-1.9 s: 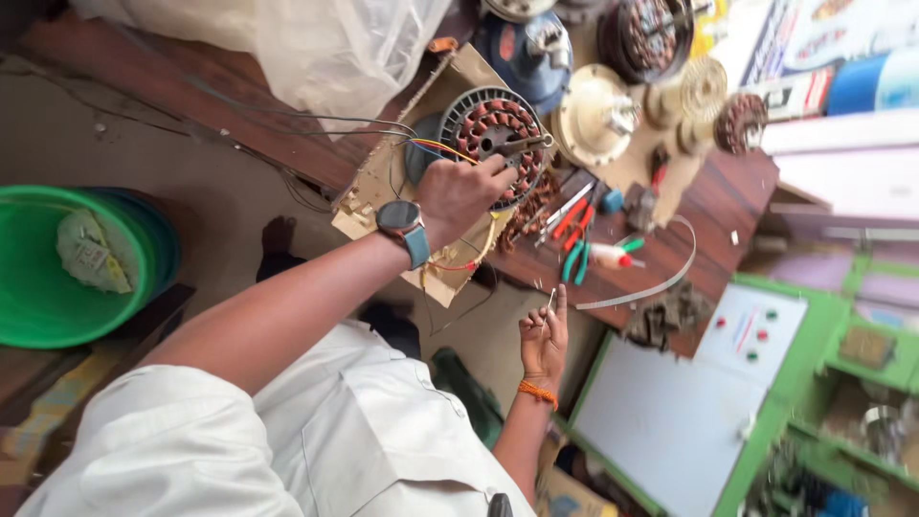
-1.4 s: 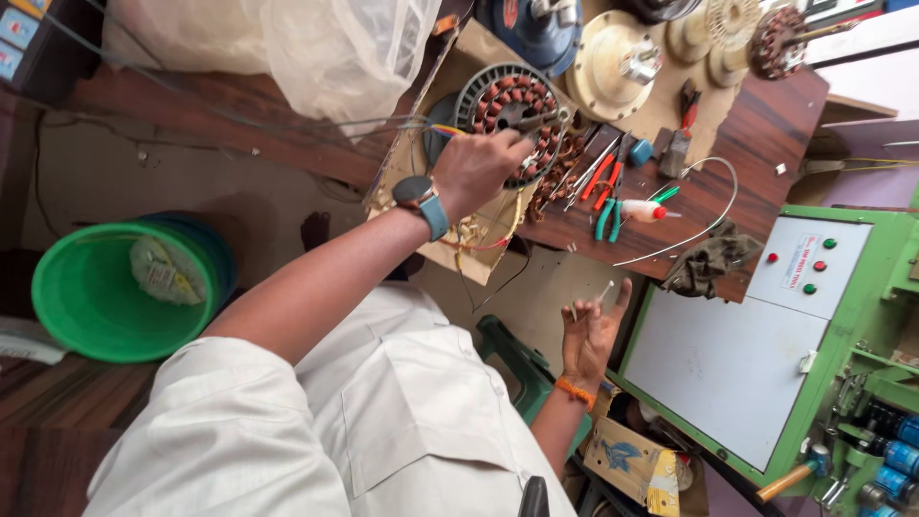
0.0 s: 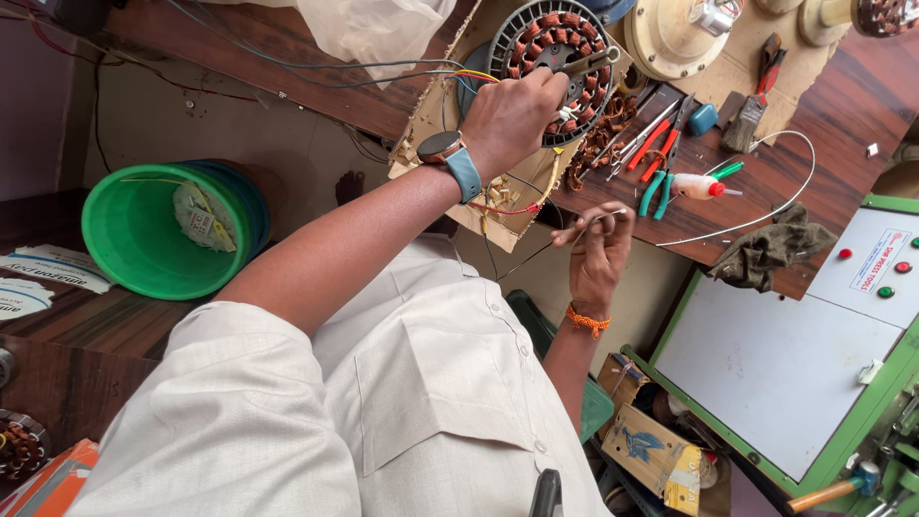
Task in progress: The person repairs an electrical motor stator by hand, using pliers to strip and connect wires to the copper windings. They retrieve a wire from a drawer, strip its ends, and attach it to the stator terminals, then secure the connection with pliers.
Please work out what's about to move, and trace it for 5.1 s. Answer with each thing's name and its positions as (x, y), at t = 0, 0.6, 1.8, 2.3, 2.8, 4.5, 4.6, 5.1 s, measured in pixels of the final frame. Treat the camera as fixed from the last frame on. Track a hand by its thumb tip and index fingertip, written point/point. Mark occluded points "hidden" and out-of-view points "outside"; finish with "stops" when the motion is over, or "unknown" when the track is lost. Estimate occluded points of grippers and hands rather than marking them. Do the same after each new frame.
short white cable tie: (603, 217) (537, 240) hidden hidden hidden hidden hidden hidden
right hand: (596, 219)/(610, 194) (609, 213)/(627, 188) (479, 389)/(472, 387) (509, 412)/(506, 404) (481, 404)/(475, 395) (493, 427)/(480, 433) (479, 404)/(466, 411) (458, 385)/(452, 393)

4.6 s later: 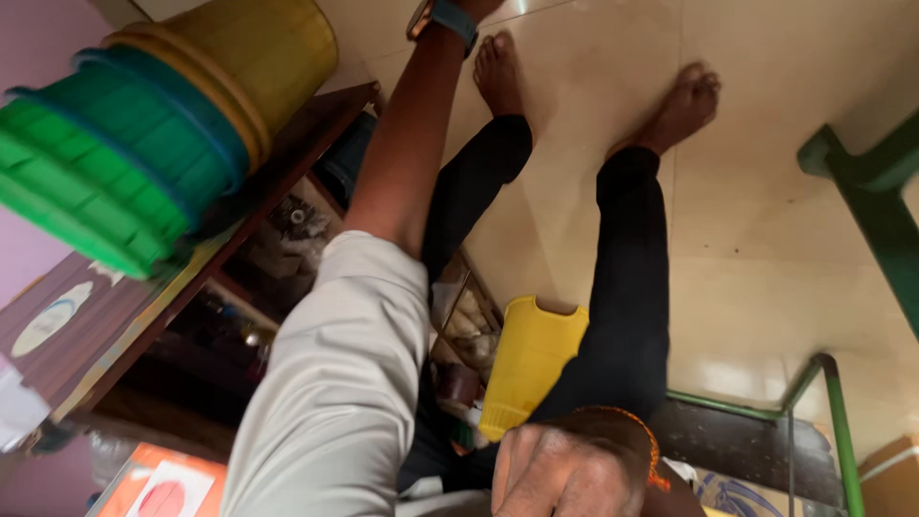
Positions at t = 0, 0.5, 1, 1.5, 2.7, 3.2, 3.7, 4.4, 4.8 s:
right hand: outside/(588, 502) (609, 372)/(623, 367) (588, 476)/(597, 436) unknown

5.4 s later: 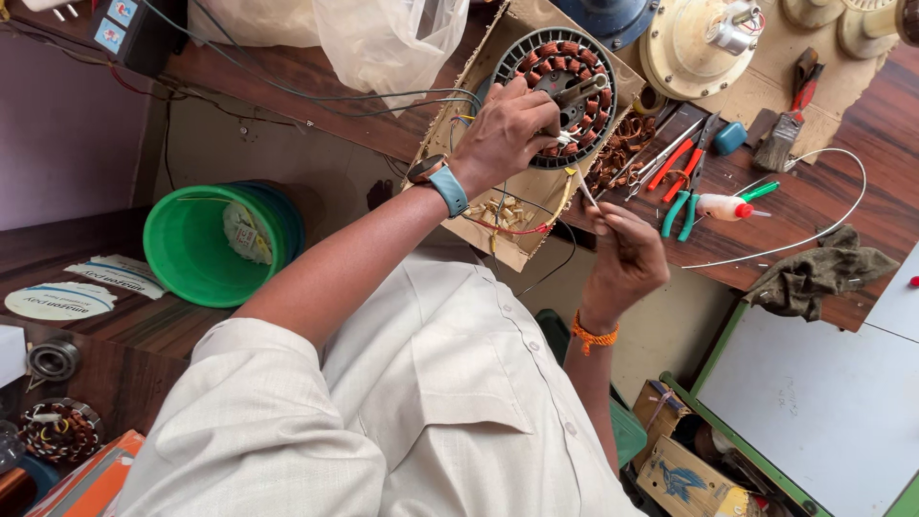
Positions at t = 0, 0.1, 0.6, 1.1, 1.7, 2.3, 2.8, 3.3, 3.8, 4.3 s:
short white cable tie: (584, 188) (582, 179) (561, 163) (558, 145) (551, 153) (544, 161) (560, 156) (571, 146) (577, 133) hidden
left hand: (554, 144)/(544, 134) (555, 143)/(546, 136) (559, 137)/(548, 131) (554, 134)/(547, 128) (557, 135)/(550, 130) (556, 145)/(546, 136) (560, 144)/(547, 136) (563, 144)/(553, 135) (568, 139)/(557, 125) (578, 132)/(559, 119)
right hand: (603, 218)/(613, 217) (593, 214)/(602, 212) (565, 195)/(571, 189) (551, 167)/(554, 162) (527, 174)/(530, 166) (528, 190)/(533, 183) (551, 174)/(558, 168) (570, 148)/(579, 141) (583, 138)/(586, 129) (589, 120)/(589, 114)

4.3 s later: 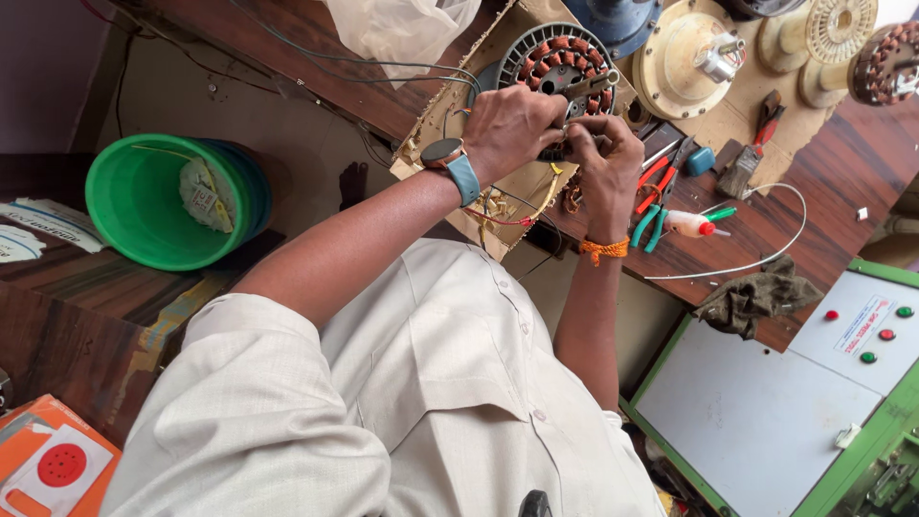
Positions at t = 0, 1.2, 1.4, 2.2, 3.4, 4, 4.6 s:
right hand: (576, 126)/(576, 121) (590, 118)/(595, 112) (576, 130)/(579, 111) (580, 109)/(581, 100) (572, 120)/(572, 104) (584, 108)/(586, 102) (597, 86)/(601, 82)

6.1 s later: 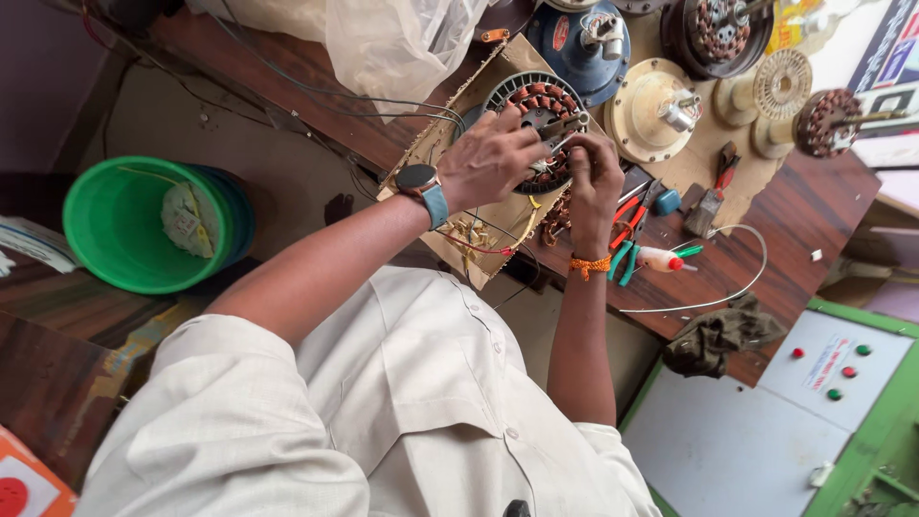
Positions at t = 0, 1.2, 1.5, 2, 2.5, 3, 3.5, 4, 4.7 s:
short white cable tie: (563, 142) (547, 151) (547, 151) (547, 151) (547, 151) (547, 151) (547, 151) (547, 151) hidden
short white cable tie: hidden hidden hidden (576, 237) (597, 271) (599, 258) (513, 191) (515, 178) hidden
bundle of lead wires with white sleeves: (540, 164) (522, 166) (509, 165) (513, 163) (516, 163) (520, 166) (525, 166) (527, 164) hidden
left hand: (525, 166)/(539, 153) (505, 173)/(515, 154) (491, 169)/(500, 153) (492, 165)/(501, 150) (499, 168)/(510, 152) (503, 166)/(512, 156) (512, 163)/(515, 156) (512, 160)/(513, 153) (519, 157)/(513, 149)
right hand: (572, 148)/(570, 141) (586, 307)/(575, 310) (564, 282)/(566, 280) (570, 247)/(571, 238) (613, 267)/(618, 265) (612, 286)/(613, 291) (509, 223)/(520, 231) (511, 188)/(520, 191) (534, 152)/(536, 155)

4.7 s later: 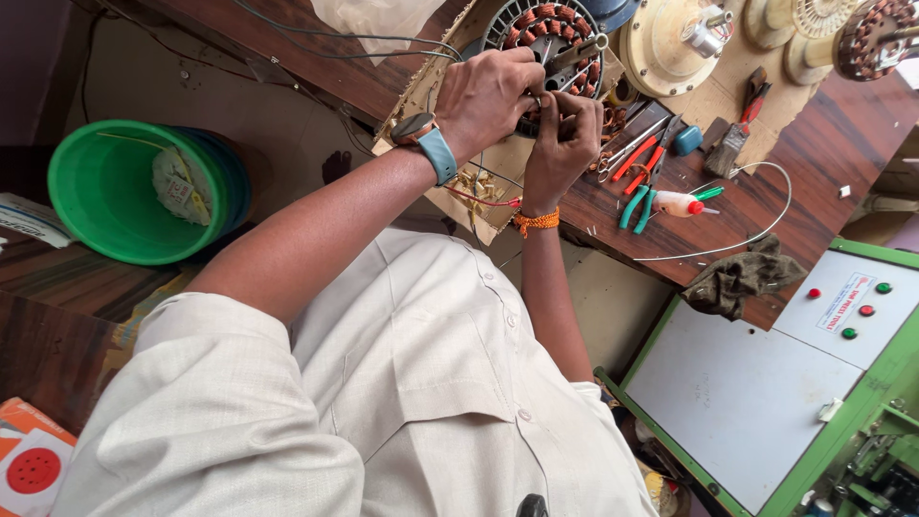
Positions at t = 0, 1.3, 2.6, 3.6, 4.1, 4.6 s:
left hand: (534, 102)/(528, 94) (542, 81)/(554, 75) (542, 91)/(543, 85) stops
right hand: (551, 96)/(552, 99) (565, 38)/(551, 28) (573, 75)/(570, 65) stops

